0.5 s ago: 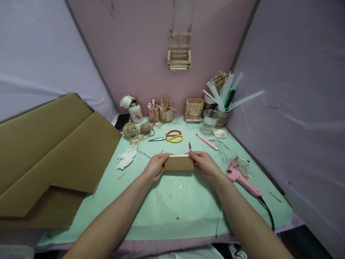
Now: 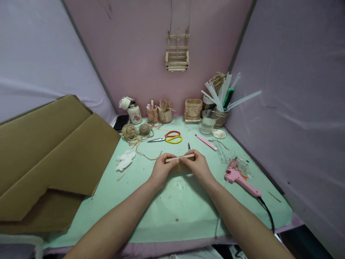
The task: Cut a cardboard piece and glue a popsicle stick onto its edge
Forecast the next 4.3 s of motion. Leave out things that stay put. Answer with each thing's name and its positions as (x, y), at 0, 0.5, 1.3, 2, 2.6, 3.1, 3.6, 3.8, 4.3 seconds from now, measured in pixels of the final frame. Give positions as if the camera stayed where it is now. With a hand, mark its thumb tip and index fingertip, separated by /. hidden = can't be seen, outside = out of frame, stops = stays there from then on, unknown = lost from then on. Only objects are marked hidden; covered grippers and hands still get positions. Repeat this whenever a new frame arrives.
small cardboard rectangle with popsicle stick edge: (180, 160) (177, 166) (176, 182) stops
square woven twine basket: (193, 109) (193, 109) (193, 109) (191, 101) (179, 117) (180, 115) (176, 113) stops
left hand: (179, 159)/(176, 158) (174, 158)/(173, 159) (178, 134)/(179, 127) (192, 104)/(190, 101) (187, 112)/(184, 109) (188, 108)/(186, 104) (197, 125)/(197, 121) stops
right hand: (180, 157)/(185, 156) (185, 156)/(182, 158) (197, 146)/(196, 141) (210, 143)/(206, 146) (205, 151)/(203, 154) (204, 154)/(202, 155) (204, 154)/(202, 156) (204, 155)/(201, 156) (202, 157)/(201, 158)

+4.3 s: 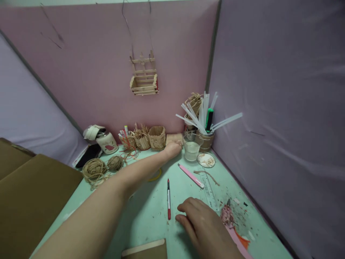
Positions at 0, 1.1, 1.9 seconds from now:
clear bag of popsicle sticks: (175, 142) (156, 179) (131, 201)
left hand: (183, 150)/(183, 144) (139, 196)/(149, 185) (98, 236)/(106, 226)
right hand: (180, 215)/(178, 216) (179, 194)/(176, 195) (159, 173)/(162, 176)

